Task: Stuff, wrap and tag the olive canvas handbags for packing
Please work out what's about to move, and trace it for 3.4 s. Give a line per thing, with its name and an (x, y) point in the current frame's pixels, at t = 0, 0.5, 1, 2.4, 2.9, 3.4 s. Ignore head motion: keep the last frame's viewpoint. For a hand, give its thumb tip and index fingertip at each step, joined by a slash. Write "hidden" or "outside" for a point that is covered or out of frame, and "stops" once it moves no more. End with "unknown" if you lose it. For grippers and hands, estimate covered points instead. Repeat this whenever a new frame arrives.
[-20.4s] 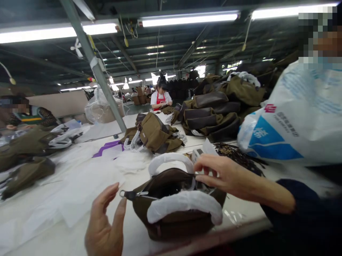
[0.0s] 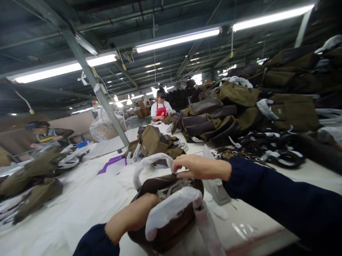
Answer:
olive canvas handbag with white-wrapped handles: (167, 212) (169, 206) (169, 205) (159, 220) (165, 217) (174, 218)
left hand: (159, 216)/(161, 213) (195, 205)/(197, 204) (157, 191)/(161, 187) unknown
right hand: (180, 180)/(177, 176) (191, 175)/(199, 181) (196, 169)/(204, 175) outside/(157, 247) (181, 193)/(178, 182) (187, 190)/(181, 188)

